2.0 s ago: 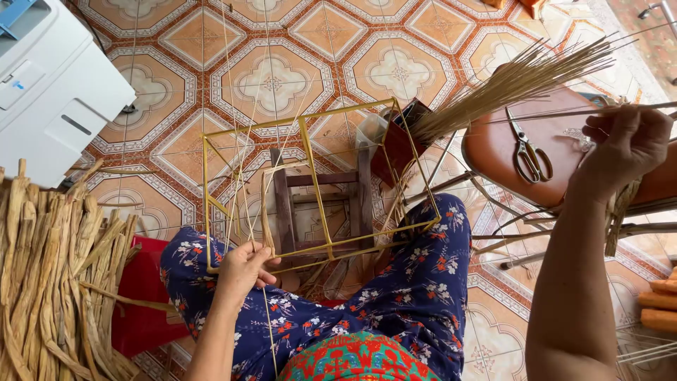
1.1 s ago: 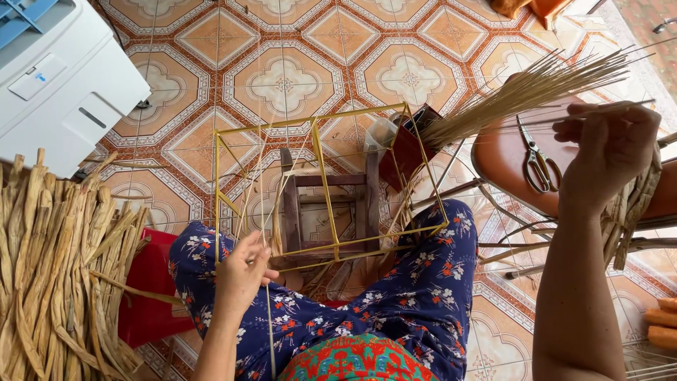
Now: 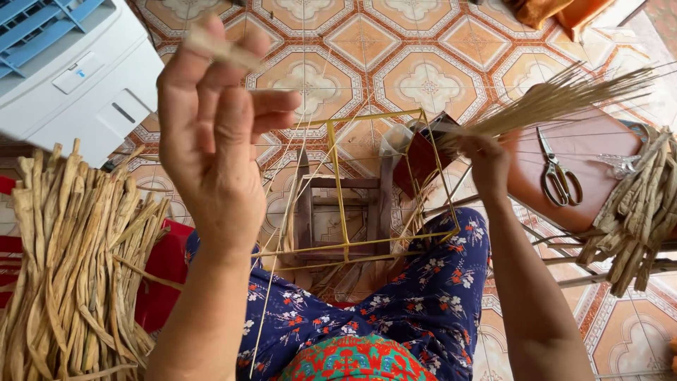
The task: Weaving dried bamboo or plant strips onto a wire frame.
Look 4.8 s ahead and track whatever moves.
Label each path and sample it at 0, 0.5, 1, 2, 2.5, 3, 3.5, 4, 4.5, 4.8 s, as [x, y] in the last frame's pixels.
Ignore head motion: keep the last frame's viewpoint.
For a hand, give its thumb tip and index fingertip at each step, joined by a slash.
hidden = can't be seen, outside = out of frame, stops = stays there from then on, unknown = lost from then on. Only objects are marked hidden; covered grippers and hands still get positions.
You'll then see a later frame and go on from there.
yellow wire frame: [338, 188] [336, 179] [339, 177] [341, 175] [342, 174] [340, 174] [340, 176] [342, 175] [340, 176] [337, 180]
flat dried plant strip: hidden hidden [289, 214] [282, 194] [275, 191] [282, 188] [288, 209] [290, 203] [305, 225] [318, 266]
thin bamboo stick: [370, 106] [451, 151] [325, 196] [298, 198] [296, 200] [297, 201] [297, 208] [301, 212] [293, 209] [292, 220]
left hand: [229, 92]/[226, 55] [268, 213]/[272, 204] [289, 235]/[281, 224] [293, 233]/[292, 238] [290, 233]/[290, 236] [288, 234]/[285, 232] [293, 235]/[288, 235] [292, 239]/[297, 236] [294, 235]/[298, 243] [278, 240]/[283, 238]
right hand: [464, 143]/[461, 138] [591, 58]/[579, 61] [354, 134]/[353, 134] [300, 200]/[301, 195] [298, 211]/[300, 201] [295, 219]/[293, 204] [305, 250]/[298, 236] [294, 247]/[291, 228] [311, 255]/[312, 263] [325, 270]/[330, 283]

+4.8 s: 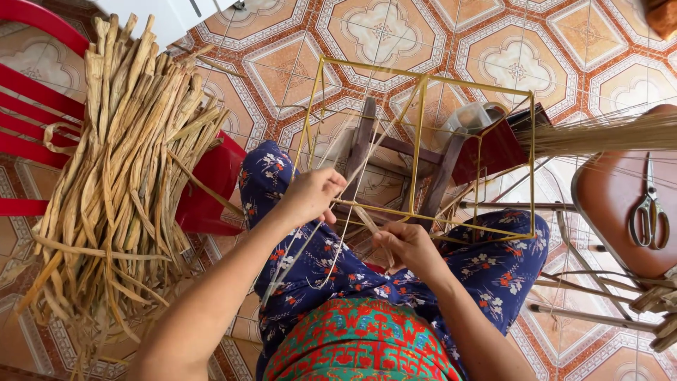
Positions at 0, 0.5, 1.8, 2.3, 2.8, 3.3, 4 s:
flat dried plant strip: [372, 228] [414, 254] [394, 174] [398, 171] [365, 219] [385, 176] [377, 163]
thin bamboo stick: [361, 175] [355, 191] [360, 177] [358, 176] [354, 171] [357, 177] [356, 169]
left hand: [341, 190]/[344, 189] [351, 246]/[348, 250] [358, 196]/[358, 189] [364, 201]/[355, 190] [353, 185]/[348, 181] [365, 204]/[361, 210] [358, 199]/[356, 206]
right hand: [377, 233]/[376, 248] [399, 214]/[383, 216] [413, 165]/[392, 160] [388, 217]/[384, 198] [368, 231]/[360, 247] [417, 175]/[398, 169] [600, 218]/[591, 211]

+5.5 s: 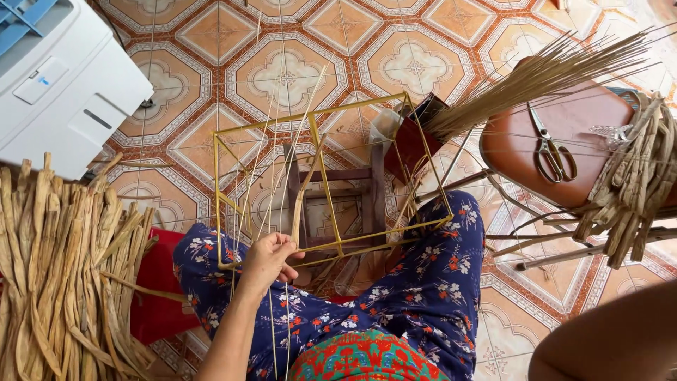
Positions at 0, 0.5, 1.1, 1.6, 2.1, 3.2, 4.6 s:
flat dried plant strip: [299, 201] [289, 190] [291, 190] [291, 199] [290, 203] [301, 252] [319, 254]
thin bamboo stick: hidden hidden [330, 185] [295, 204] [292, 230] [297, 232] [284, 231]
left hand: [292, 243]/[294, 246] [291, 238]/[292, 240] [292, 237]/[294, 238] [292, 236]/[294, 235] [292, 236]/[292, 236] [294, 238]/[306, 238] [294, 241]/[303, 241]

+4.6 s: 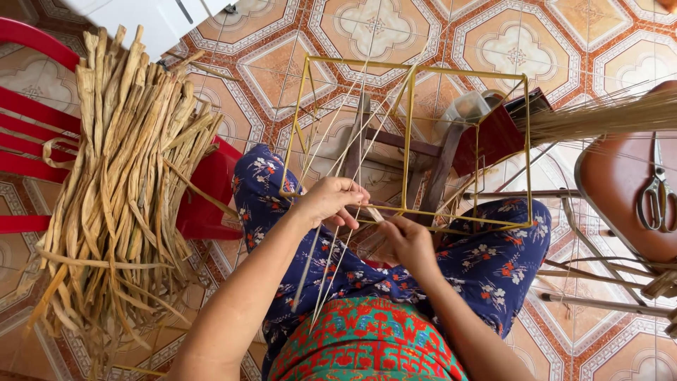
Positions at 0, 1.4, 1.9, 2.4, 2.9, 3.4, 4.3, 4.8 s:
flat dried plant strip: [376, 216] [373, 179] [375, 177] [374, 178] [377, 176] [396, 234] stops
thin bamboo stick: [360, 180] [364, 173] [367, 167] [366, 168] [369, 165] [376, 171] stops
pair of thin bamboo sticks: hidden [651, 184] outside [660, 173] hidden hidden [449, 206] [414, 194]
left hand: [359, 194]/[365, 198] [366, 198]/[366, 206] [368, 198]/[368, 206] [368, 197]/[367, 205] [371, 195]/[369, 201] [483, 209]/[492, 158] [404, 139]/[410, 127] [415, 189]/[414, 158]
right hand: [386, 220]/[383, 222] [610, 165]/[632, 164] outside [665, 166]/[664, 159] unknown

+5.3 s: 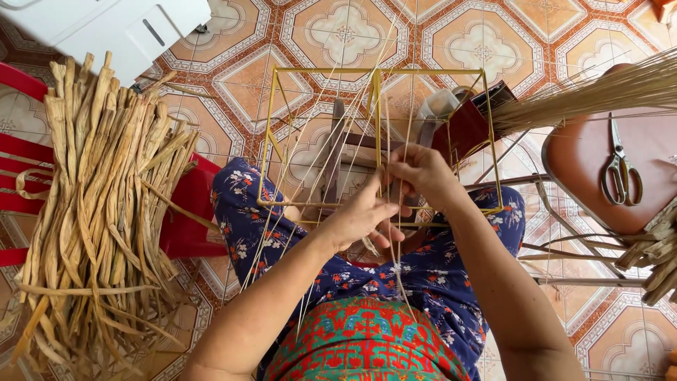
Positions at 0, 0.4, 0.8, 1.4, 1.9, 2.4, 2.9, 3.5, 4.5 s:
flat dried plant strip: [370, 246] [370, 246] [370, 246] [370, 246] [370, 246] [361, 224] [349, 179] stops
pair of thin bamboo sticks: [394, 190] [388, 188] [389, 183] [432, 197] [420, 223] [382, 217] [427, 149] [392, 153] [352, 201]
left hand: [393, 206]/[386, 166] [388, 186]/[402, 187] [386, 191]/[400, 199] [348, 199]/[345, 187] [346, 200]/[345, 200] [352, 206]/[351, 204] [351, 193]/[348, 200] stops
right hand: [392, 164]/[392, 165] [393, 151]/[384, 147] [395, 144]/[387, 144] [433, 164]/[428, 169] [406, 202]/[397, 200] [375, 203]/[370, 208] [469, 95]/[461, 94] [407, 121]/[399, 121] [349, 232]/[343, 246]

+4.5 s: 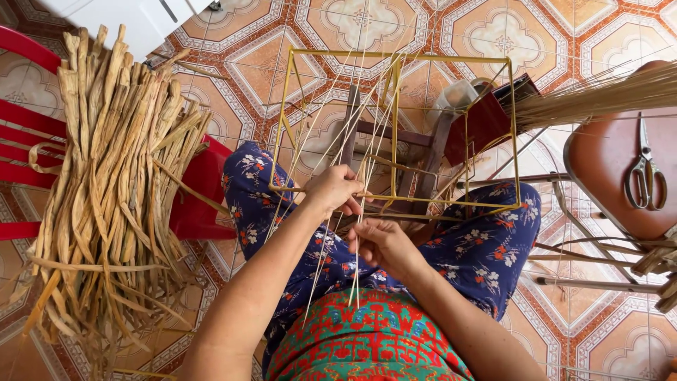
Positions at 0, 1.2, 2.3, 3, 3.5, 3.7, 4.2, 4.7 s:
flat dried plant strip: [365, 169] [364, 203] [396, 216] [386, 211] [375, 226] [384, 223] [406, 217] [404, 222]
pair of thin bamboo sticks: [364, 190] [367, 187] [368, 183] [372, 179] stops
left hand: [362, 184]/[360, 184] [362, 187]/[367, 191] [371, 191]/[369, 200] [378, 190]/[371, 185] [372, 195]/[375, 204] [366, 188]/[370, 190] [373, 234]/[366, 231] [368, 186]/[363, 186]
right hand: [360, 222]/[353, 236] [358, 203]/[353, 195] [381, 220]/[384, 203] [399, 201]/[389, 202] [377, 222]/[379, 218] [384, 223]/[385, 222] [392, 187]/[382, 195] [383, 194]/[380, 205]

